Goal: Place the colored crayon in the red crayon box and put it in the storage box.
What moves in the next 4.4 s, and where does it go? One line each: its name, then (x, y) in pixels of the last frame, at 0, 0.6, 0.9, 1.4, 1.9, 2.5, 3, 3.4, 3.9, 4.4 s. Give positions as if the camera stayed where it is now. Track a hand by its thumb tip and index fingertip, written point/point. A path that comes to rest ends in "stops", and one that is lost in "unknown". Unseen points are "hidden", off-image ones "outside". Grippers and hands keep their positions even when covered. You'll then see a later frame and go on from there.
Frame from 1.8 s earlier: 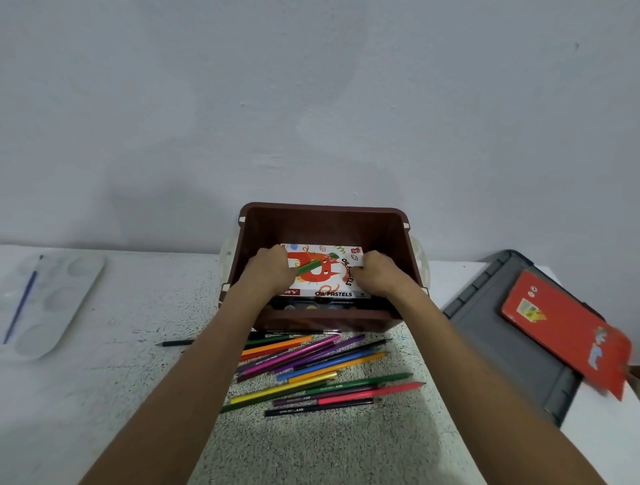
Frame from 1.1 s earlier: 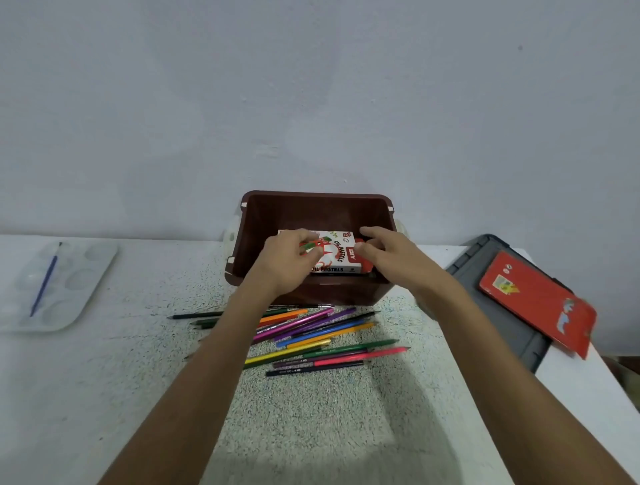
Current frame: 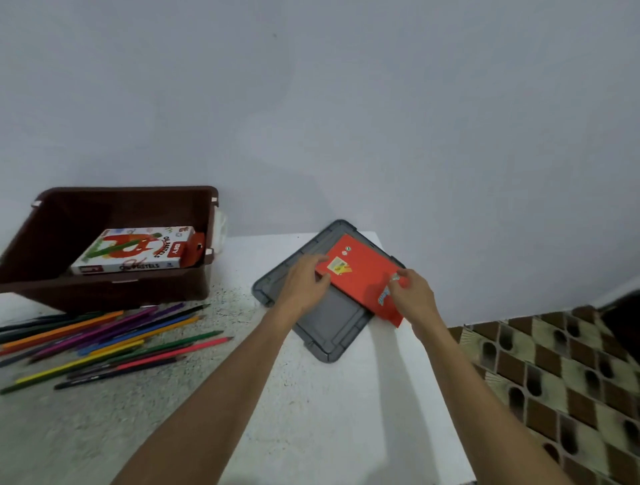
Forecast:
red colored pencil box: (361, 276) (354, 283) (314, 298) (181, 372) (113, 393) (134, 428) stops
dark navy pencil: (115, 374) (115, 374) (115, 374) (115, 374) (115, 374) (115, 374) (115, 374) (115, 374) (118, 377) (145, 371)
left hand: (329, 274)/(329, 256) (312, 269)/(307, 257) (258, 287)/(261, 280) (64, 390)/(63, 374) outside outside/(45, 448) outside/(65, 444) outside/(64, 445) outside/(66, 443) outside/(65, 444)
right hand: (393, 277)/(394, 271) (391, 294)/(393, 278) (353, 304)/(363, 287) (194, 387)/(204, 379) (131, 436)/(107, 439) (160, 471)/(153, 448) (160, 433)/(163, 421) (159, 392)/(170, 358) (152, 397)/(167, 363) (178, 391)/(192, 361)

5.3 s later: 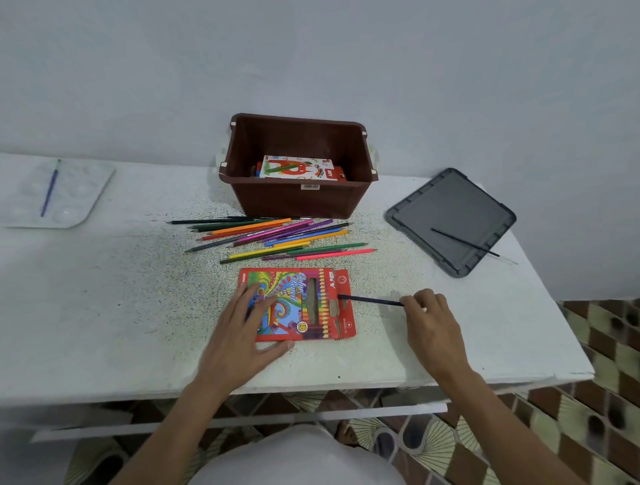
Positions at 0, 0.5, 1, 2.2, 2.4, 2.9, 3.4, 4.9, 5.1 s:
dark navy pencil: (373, 301) (369, 318) (313, 331) hidden hidden hidden hidden hidden hidden
bright pink pencil: (336, 254) (336, 254) (336, 254) (336, 254) (335, 254) (366, 272) (358, 304) hidden hidden
right hand: (418, 320)/(409, 304) (413, 324)/(404, 310) (349, 336)/(341, 330) (369, 269)/(360, 253) (368, 268)/(362, 243) (408, 271)/(401, 261) (401, 310)/(392, 292) (346, 267)/(341, 242) (346, 268)/(353, 258)

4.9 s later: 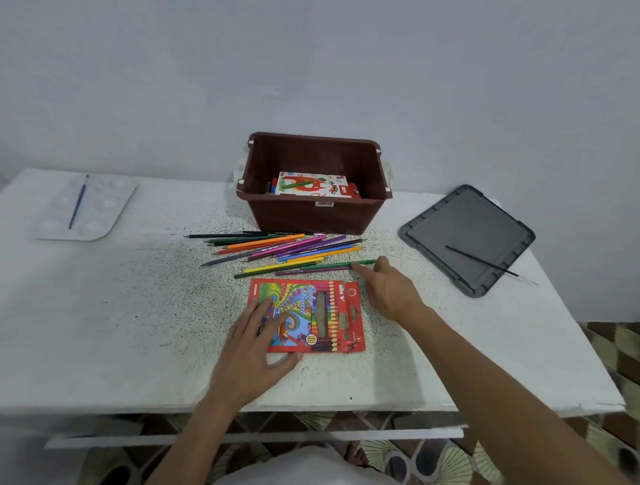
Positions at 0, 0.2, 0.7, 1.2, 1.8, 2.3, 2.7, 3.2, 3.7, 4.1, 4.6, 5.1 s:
maroon pencil: (315, 270) (325, 276) (384, 293) (389, 321) (323, 337) hidden hidden hidden hidden hidden hidden hidden
green pencil: (339, 265) (339, 265) (339, 265) (339, 265) (339, 265) (339, 265) (347, 280) (392, 303) (366, 332) (326, 342) (325, 340) hidden
right hand: (358, 284)/(354, 259) (359, 285)/(367, 275) (431, 296)/(428, 291) (436, 320)/(432, 311) (357, 340)/(349, 330) (387, 300)/(382, 286) (388, 290)/(382, 274) (436, 297)/(431, 291) (406, 321)/(398, 312) (362, 338)/(354, 323) (363, 332)/(352, 324) (368, 286)/(363, 266)

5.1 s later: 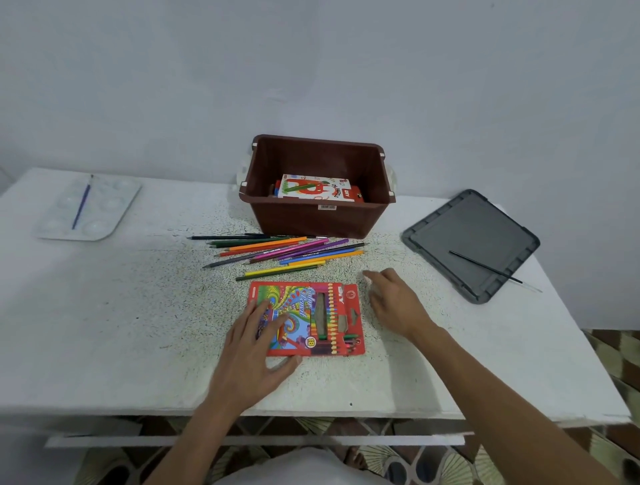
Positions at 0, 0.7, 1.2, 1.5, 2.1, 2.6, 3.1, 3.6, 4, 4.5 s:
yellow-orange pencil: (327, 258) (344, 266) (398, 311) (384, 320) (322, 332) hidden hidden hidden hidden hidden
yellow pencil: (284, 268) (284, 268) (284, 268) (284, 268) (284, 268) (284, 268) (286, 272) (347, 270) (407, 301) (358, 326)
right hand: (370, 290)/(364, 270) (381, 272)/(379, 266) (438, 308)/(433, 302) (422, 317)/(416, 312) (359, 339)/(351, 331) (348, 293)/(347, 286) (331, 269)/(325, 262) (393, 268)/(392, 269) (458, 306)/(454, 301) (386, 326)/(386, 323)

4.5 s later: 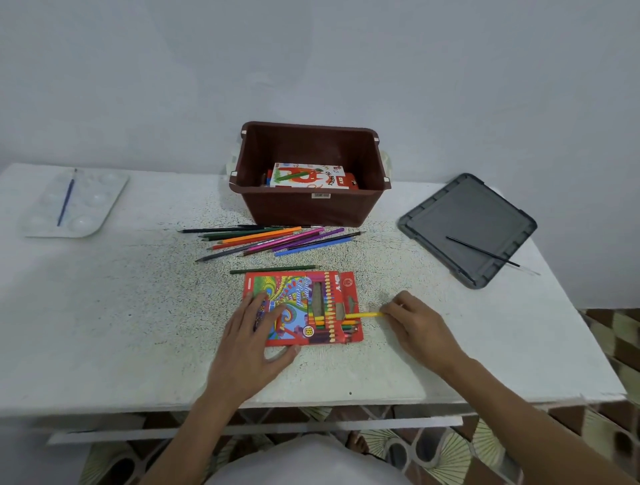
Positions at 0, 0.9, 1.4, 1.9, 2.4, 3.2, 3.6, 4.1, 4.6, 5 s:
brownish-black pencil: (325, 240) (325, 240) (340, 244) (397, 278) (386, 303) (358, 312) (317, 314) hidden hidden hidden
blue pencil: (314, 247) (314, 247) (314, 247) (314, 247) (314, 247) (314, 247) (314, 247) (314, 247) (319, 252) (367, 266)
right hand: (384, 314)/(384, 312) (363, 266)/(357, 249) (384, 246)/(380, 235) (446, 284)/(442, 275) (438, 307)/(431, 297) (405, 320)/(396, 305) (356, 316)/(347, 306) (356, 292)/(350, 281) (351, 262)/(350, 246) (409, 278)/(405, 268)

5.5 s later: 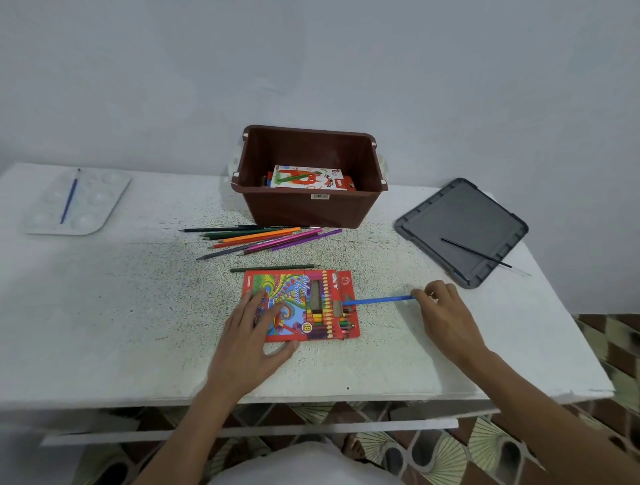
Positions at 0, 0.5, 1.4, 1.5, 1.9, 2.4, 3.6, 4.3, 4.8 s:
blue pencil: (380, 300) (317, 311) hidden hidden hidden hidden hidden hidden hidden
dark olive green pencil: (274, 268) (274, 268) (274, 268) (274, 268) (281, 267) (367, 269) hidden hidden hidden
left hand: (295, 340)/(280, 304) (295, 340)/(281, 302) (295, 341)/(281, 304) (295, 340)/(281, 303) (295, 340)/(280, 304) (295, 340)/(281, 304) (295, 340)/(281, 303) (264, 272)/(262, 261) (267, 269)/(272, 262)
right hand: (428, 313)/(418, 294) (351, 318)/(350, 306) (333, 270)/(331, 262) (324, 265)/(320, 256) (320, 266)/(317, 265) (408, 273)/(403, 269) (356, 307)/(343, 292) stops

